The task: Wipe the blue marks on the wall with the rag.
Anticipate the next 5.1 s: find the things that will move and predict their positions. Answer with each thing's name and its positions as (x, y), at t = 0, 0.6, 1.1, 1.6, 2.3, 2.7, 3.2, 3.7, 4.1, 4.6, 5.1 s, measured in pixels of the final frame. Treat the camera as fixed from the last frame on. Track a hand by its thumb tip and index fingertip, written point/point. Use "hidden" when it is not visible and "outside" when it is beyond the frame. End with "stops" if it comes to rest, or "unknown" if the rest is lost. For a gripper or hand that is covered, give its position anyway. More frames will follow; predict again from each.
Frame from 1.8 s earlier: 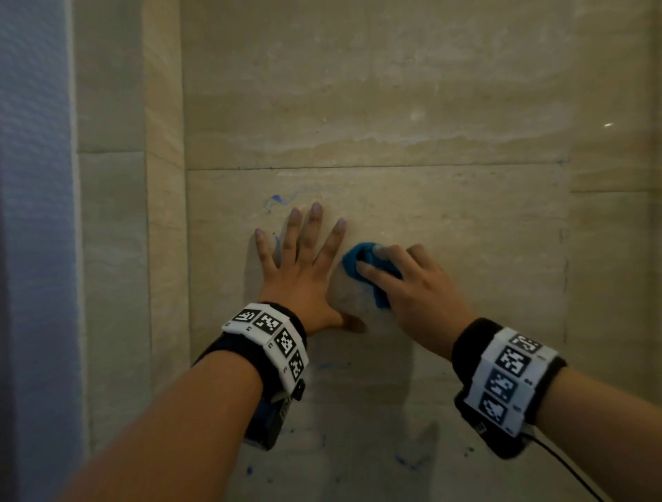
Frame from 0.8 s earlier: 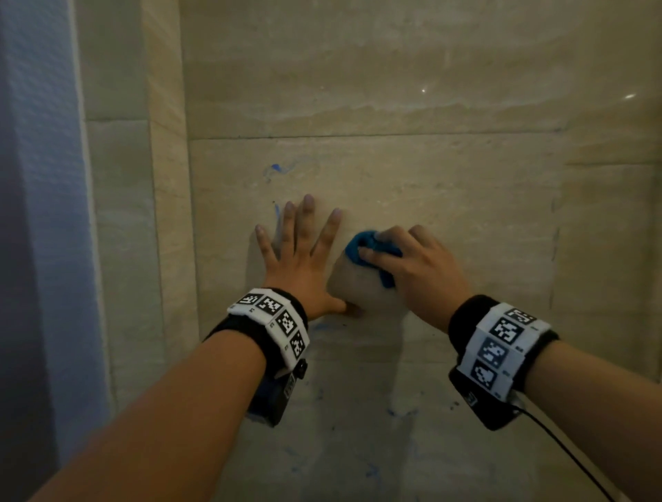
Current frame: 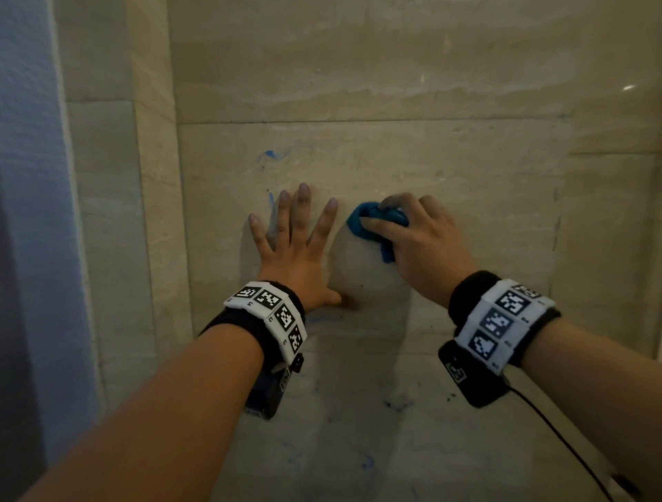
blue rag: (378, 226) (396, 244) (404, 296) (381, 270) (446, 275) (423, 324) (372, 319) (334, 285) (341, 322) (349, 222) (323, 144)
left hand: (358, 304)/(329, 196) (363, 305)/(329, 196) (364, 304)/(328, 194) (360, 309)/(328, 203) (366, 335)/(345, 228) (363, 335)/(345, 229) (328, 328)/(310, 222) (318, 329)/(300, 222) (319, 330)/(302, 224) (304, 285)/(274, 184) (298, 288)/(268, 180)
right hand: (390, 242)/(370, 218) (410, 256)/(391, 239) (422, 320)/(401, 286) (398, 287)/(374, 265) (460, 300)/(445, 268) (437, 355)/(421, 314) (382, 346)/(371, 307) (347, 310)/(330, 280) (364, 335)/(342, 333) (367, 243)/(344, 214) (338, 157)/(312, 124)

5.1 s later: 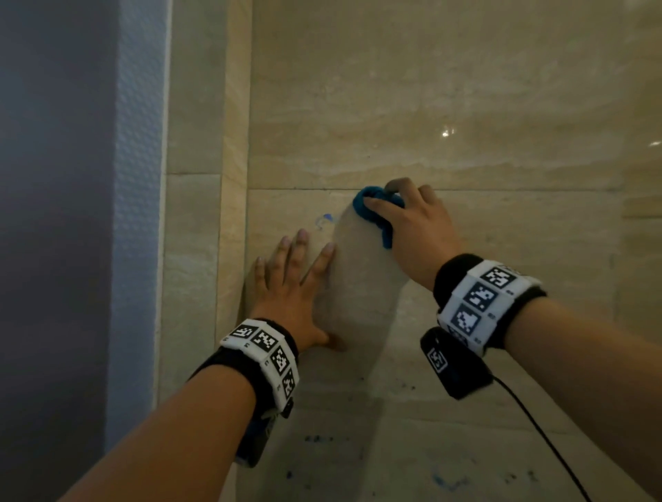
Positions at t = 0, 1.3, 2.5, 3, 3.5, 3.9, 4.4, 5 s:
blue rag: (378, 209) (441, 369) (412, 359) (437, 352) (438, 358) (423, 363) (407, 368) (375, 326)
left hand: (347, 344)/(326, 241) (394, 324)/(397, 282) (402, 308)/(403, 306) (407, 324)/(420, 308) (423, 331)/(424, 311) (394, 302)/(399, 300) (391, 292)/(394, 299) (372, 282)/(378, 266)
right hand: (391, 221)/(367, 192) (453, 359)/(425, 348) (445, 326)/(436, 312) (436, 313)/(434, 309) (433, 312)/(428, 298) (440, 335)/(430, 309) (419, 306)/(415, 305) (413, 269)/(404, 247)

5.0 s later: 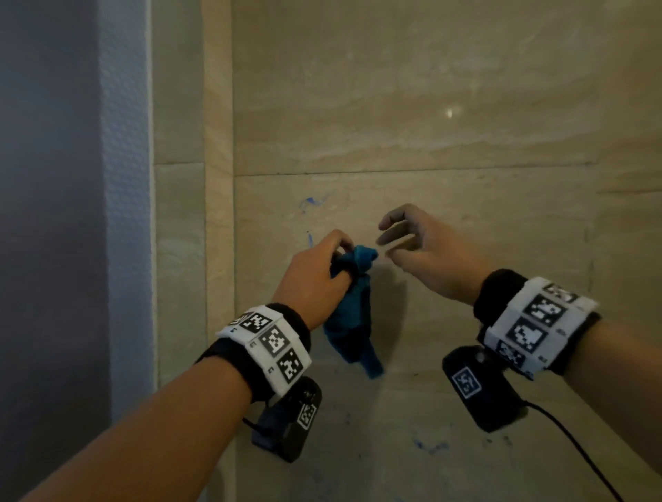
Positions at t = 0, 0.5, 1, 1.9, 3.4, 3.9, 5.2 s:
blue rag: (353, 302) (338, 242) (332, 226) (311, 210) (301, 249) (299, 228) (311, 293)
left hand: (350, 261)/(354, 246) (323, 227)/(338, 219) (309, 265)/(329, 225) (297, 240)/(305, 193) (297, 277)/(305, 233) (299, 252)/(300, 204) (295, 341)/(311, 288)
right hand: (388, 249)/(379, 227) (378, 240)/(379, 186) (378, 241)/(380, 188) (379, 242)/(381, 186) (345, 309)/(358, 232) stops

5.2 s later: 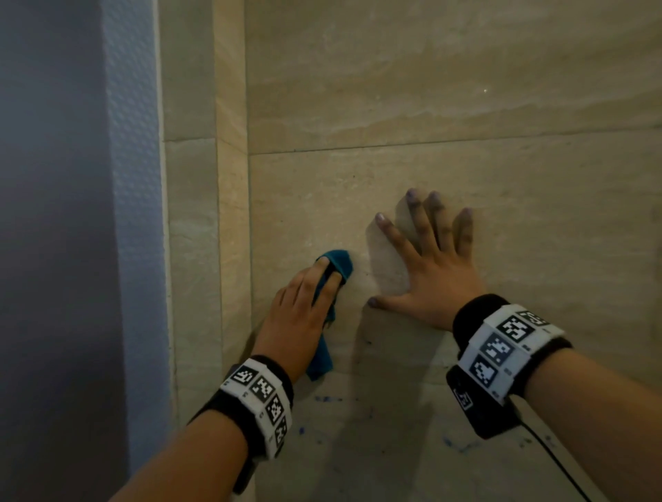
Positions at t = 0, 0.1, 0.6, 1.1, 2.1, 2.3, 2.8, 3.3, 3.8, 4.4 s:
blue rag: (331, 279) (331, 278) (307, 281) (338, 289) (358, 339) (332, 327) (355, 346) (369, 376) (364, 351) (349, 351)
left hand: (314, 330)/(331, 274) (312, 327)/(336, 272) (300, 326)/(309, 267) (333, 338)/(341, 281) (340, 378)/(360, 330) (327, 369)/(334, 314) (345, 373)/(361, 327) (351, 407)/(377, 364) (359, 391)/(372, 342) (336, 395)/(355, 344)
right hand: (368, 301)/(385, 212) (368, 301)/(384, 213) (372, 313)/(386, 223) (392, 362)/(404, 264) (390, 361)/(403, 268) (393, 391)/(405, 302) stops

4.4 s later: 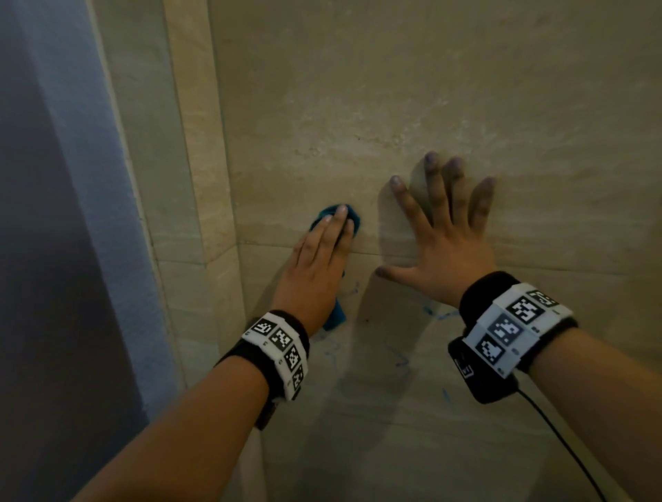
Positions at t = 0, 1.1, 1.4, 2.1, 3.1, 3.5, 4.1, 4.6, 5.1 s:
blue rag: (337, 230) (325, 243) (356, 219) (325, 243) (338, 290) (356, 271) (324, 268) (345, 298) (349, 274)
left hand: (324, 273)/(344, 220) (308, 287)/(331, 231) (341, 269)/(365, 220) (317, 291)/(333, 246) (322, 328)/(343, 294) (345, 310)/(365, 279) (306, 317)/(328, 270) (328, 333)/(349, 301) (346, 319)/(355, 276)
right hand: (378, 271)/(400, 177) (376, 270)/(400, 180) (380, 269)/(400, 184) (354, 326)/(380, 239) (355, 321)/(380, 238) (350, 316)/(380, 239) (352, 322)/(379, 240) (357, 321)/(377, 243) (377, 337)/(389, 262)

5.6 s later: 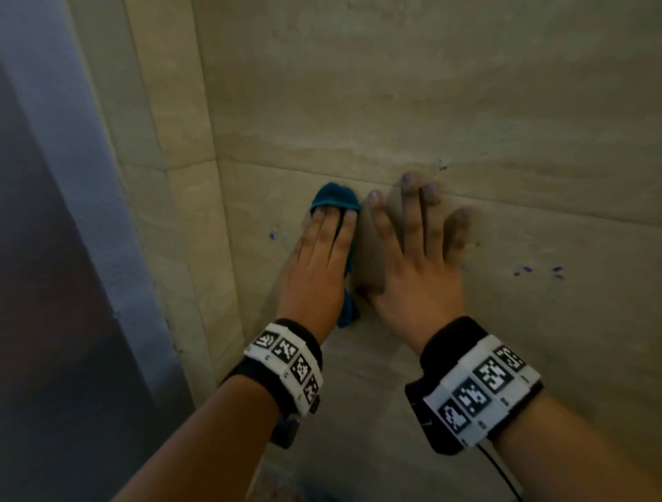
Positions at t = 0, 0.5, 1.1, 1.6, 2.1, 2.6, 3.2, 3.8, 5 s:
blue rag: (336, 207) (320, 229) (277, 214) (318, 238) (343, 255) (282, 211) (318, 257) (319, 266) (289, 229)
left hand: (333, 263)/(344, 212) (305, 279)/(318, 232) (283, 265)/(278, 217) (313, 292)/(320, 241) (327, 303)/(350, 259) (304, 268)/(285, 213) (308, 304)/(326, 262) (311, 297)/(325, 266) (293, 283)/(294, 223)
right hand: (365, 284)/(385, 193) (357, 295)/(388, 192) (345, 292)/(376, 188) (348, 296)/(383, 192) (345, 282)/(383, 192) (346, 294)/(382, 191) (342, 297)/(378, 195) (333, 296)/(374, 193) (339, 302)/(376, 194)

